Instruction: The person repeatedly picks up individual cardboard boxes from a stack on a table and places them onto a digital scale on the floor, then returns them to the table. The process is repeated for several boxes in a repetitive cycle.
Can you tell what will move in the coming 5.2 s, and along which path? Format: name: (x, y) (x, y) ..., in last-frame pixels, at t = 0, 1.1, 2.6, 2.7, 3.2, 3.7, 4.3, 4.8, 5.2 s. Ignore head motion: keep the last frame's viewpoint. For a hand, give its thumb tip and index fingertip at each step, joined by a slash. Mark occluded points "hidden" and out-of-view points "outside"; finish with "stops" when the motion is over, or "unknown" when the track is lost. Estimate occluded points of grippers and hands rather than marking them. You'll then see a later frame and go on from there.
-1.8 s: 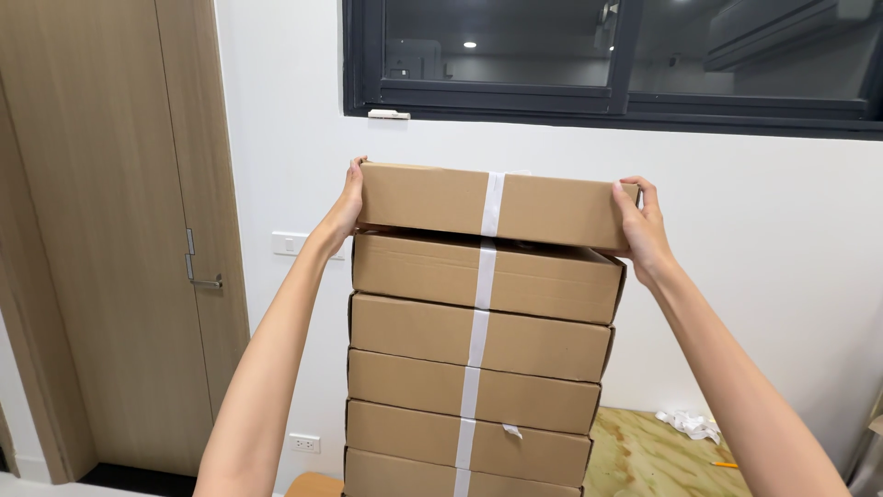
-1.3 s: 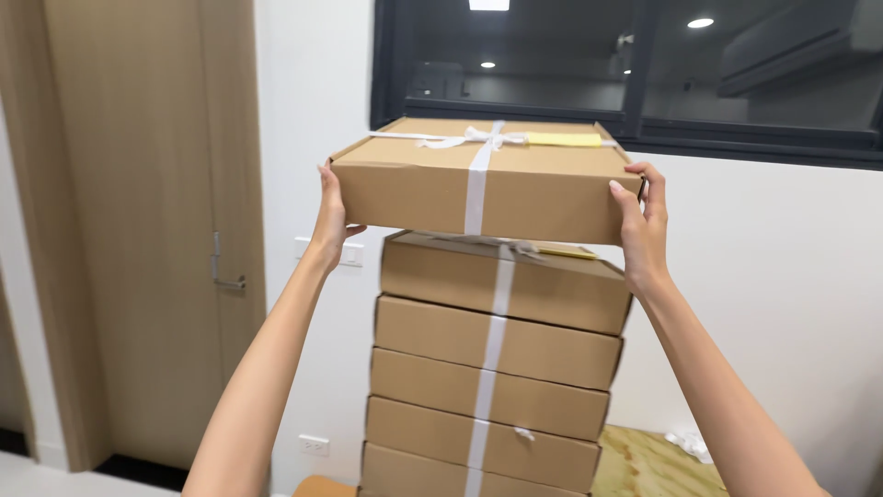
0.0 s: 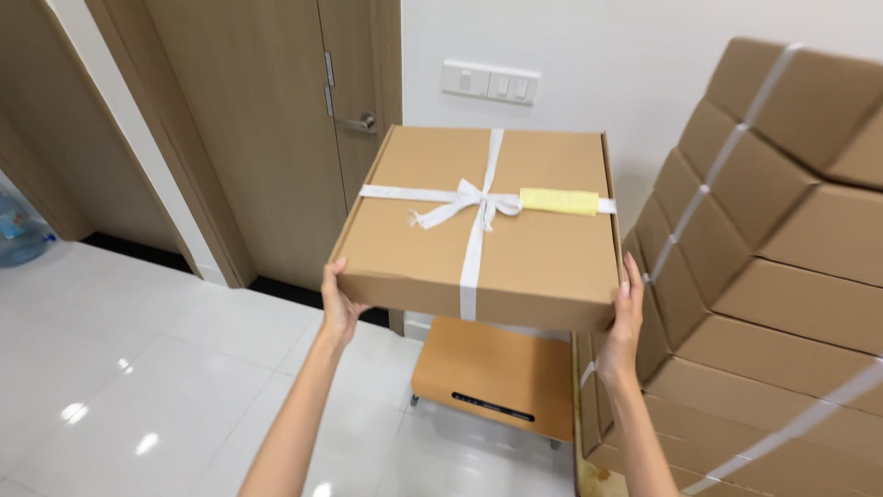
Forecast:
cardboard box with small white bow and yellow note: (483, 221) (486, 318) (488, 358) stops
cardboard box with white bow and narrow yellow note: (811, 113) (811, 113) (811, 113) (811, 113) (811, 113) (811, 113) (811, 113) outside outside
left hand: (342, 253)/(352, 256) (435, 292)/(428, 309) (429, 326)/(431, 333) (427, 321)/(431, 325) (439, 298)/(447, 297) (516, 281)/(527, 278) (749, 198)/(702, 184) (839, 137)/(764, 138) (875, 58)/(754, 93)
right hand: (624, 284)/(627, 253) (540, 328)/(549, 337) (540, 313)/(540, 313) (544, 308)/(543, 307) (563, 315)/(558, 309) (747, 322)/(752, 296) outside outside outside

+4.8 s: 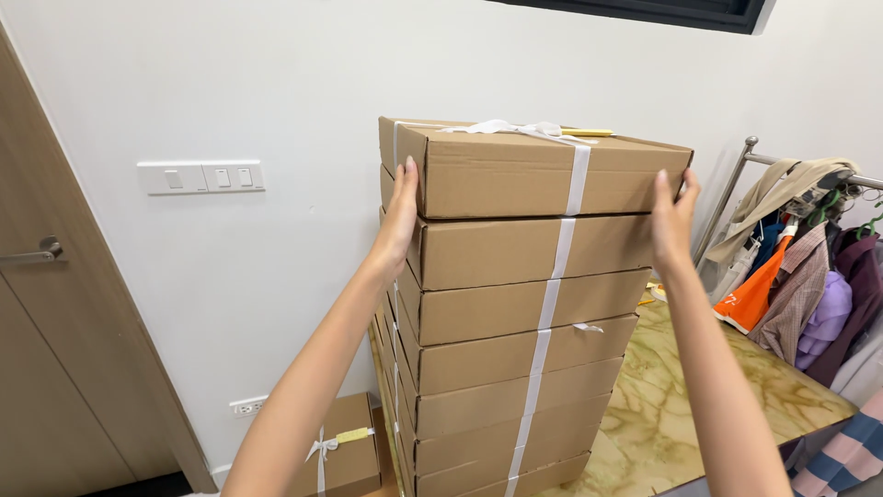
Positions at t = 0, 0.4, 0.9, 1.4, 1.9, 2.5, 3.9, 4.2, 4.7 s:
cardboard box with white bow and narrow yellow note: (531, 168) (531, 158) (419, 138) (254, 224) (228, 347) (299, 389) (326, 439) (324, 449) (324, 449)
left hand: (414, 152)/(400, 163) (404, 93)/(386, 131) (238, 158)/(272, 161) (22, 315)/(75, 298) (47, 444)/(64, 437) (178, 405)/(178, 410) (201, 421)/(211, 418) (202, 420)/(212, 418) (192, 399)/(203, 398)
right hand: (663, 172)/(690, 168) (643, 129)/(674, 143) (513, 104)/(570, 101) (287, 215)/(339, 196) (230, 355)/(274, 376) (305, 393)/(327, 424) (342, 442)/(345, 471) (329, 471)/(337, 492) (325, 461)/(328, 461)

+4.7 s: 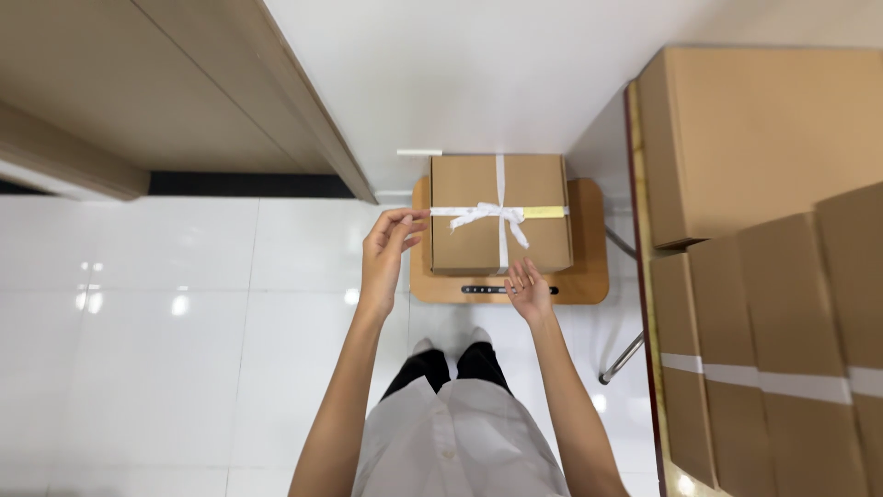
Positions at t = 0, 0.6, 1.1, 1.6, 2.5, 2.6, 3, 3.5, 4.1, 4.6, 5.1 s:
cardboard box with long-tailed white bow and yellow note: outside outside outside outside outside outside hidden hidden outside (543, 102) (553, 110)
left hand: (408, 217)/(420, 213) (444, 221)/(460, 216) (672, 313)/(687, 301) unknown
right hand: (528, 264)/(526, 257) (639, 250)/(630, 229) outside unknown

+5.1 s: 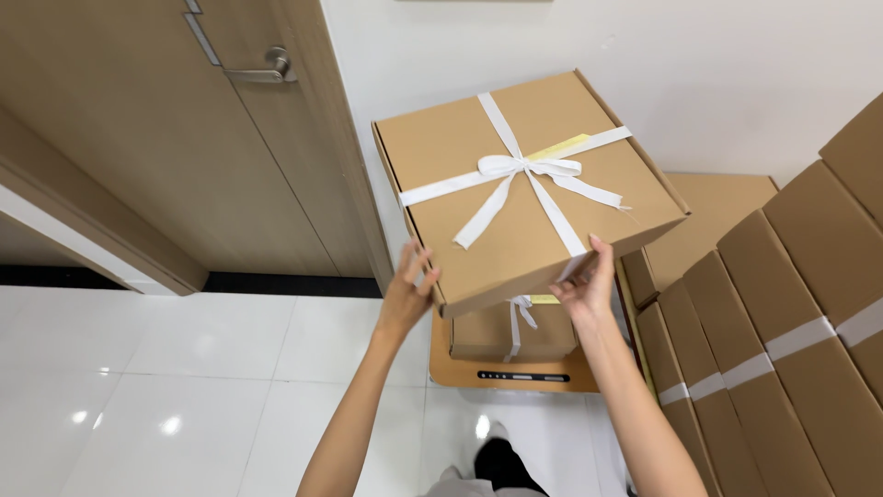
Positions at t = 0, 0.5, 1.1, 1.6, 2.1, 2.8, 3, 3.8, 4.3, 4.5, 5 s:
cardboard box with long-tailed white bow and yellow note: (524, 191) (511, 237) (513, 278) (515, 288) (510, 300) stops
cardboard box with short white bow and yellow note: (862, 207) (862, 207) (862, 207) (862, 207) (862, 207) (862, 207) (862, 207) (862, 207) (862, 207) outside outside
left hand: (432, 274)/(441, 266) (409, 254)/(409, 238) (432, 281)/(439, 273) (430, 299)/(439, 292) (430, 298)/(438, 290) (470, 289)/(479, 280) (541, 315)/(552, 305) outside outside outside outside
right hand: (593, 241)/(586, 265) (555, 270)/(550, 284) (532, 309)/(542, 335) (529, 318)/(535, 342) (531, 328)/(532, 335) (625, 280)/(612, 268) (697, 341)/(681, 319) outside outside outside outside

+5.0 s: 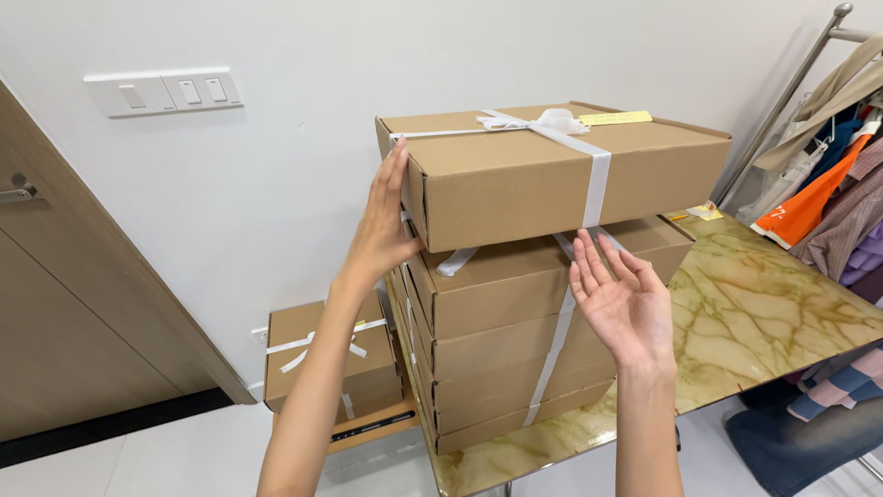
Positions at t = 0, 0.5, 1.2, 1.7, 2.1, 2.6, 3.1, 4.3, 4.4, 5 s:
cardboard box with short white bow and yellow note: (545, 168) (521, 145) (217, 250) (285, 312) (332, 340) (338, 335) (339, 328) (321, 337) stops
left hand: (422, 237)/(408, 144) (385, 238)/(359, 178) (126, 387)/(74, 368) (165, 402)/(162, 379) (178, 409)/(186, 370) (177, 363)/(179, 347) (171, 337)/(177, 323) (192, 332)/(198, 321) (189, 335)/(195, 323) (218, 341)/(227, 331)
right hand: (622, 256)/(599, 235) (595, 243)/(572, 218) (268, 245)/(299, 264) (314, 326)/(328, 343) (327, 366)/(346, 377) (327, 347)/(347, 365) (335, 336)/(349, 354) (350, 345)/(350, 345) (339, 333)/(338, 332) (328, 350)/(342, 326)

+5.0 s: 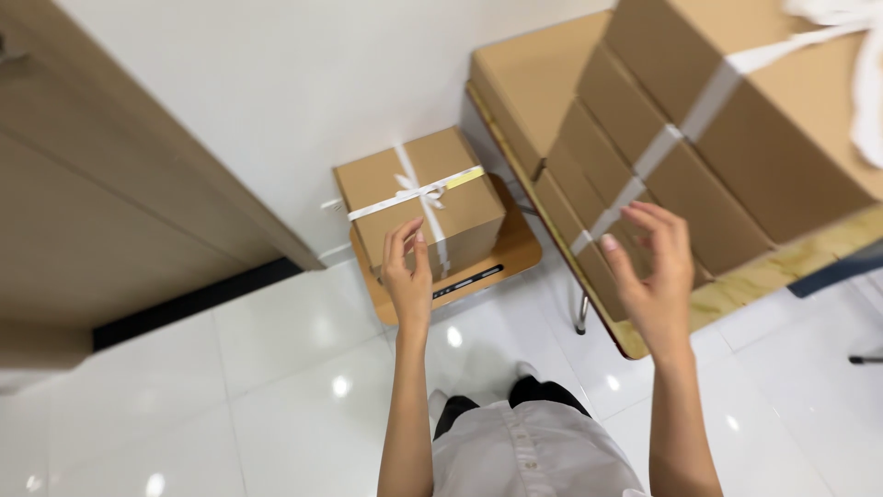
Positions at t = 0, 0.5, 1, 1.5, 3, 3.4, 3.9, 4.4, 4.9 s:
cardboard box with large white bow and yellow note: (786, 117) (786, 117) (786, 117) (786, 117) (790, 105) (561, 134) (413, 182) (436, 178) (436, 190)
left hand: (417, 234)/(420, 221) (593, 216)/(601, 204) (792, 221)/(755, 175) (791, 229)/(746, 171) (679, 220)/(734, 189) (496, 275)/(518, 259) (358, 303)/(368, 266) (345, 257)/(347, 226) (329, 236)/(336, 209)
right hand: (606, 240)/(627, 210) outside outside outside outside/(866, 207) (746, 146)/(651, 184) (480, 198)/(484, 218) (462, 195)/(465, 216) (456, 209)/(471, 229)

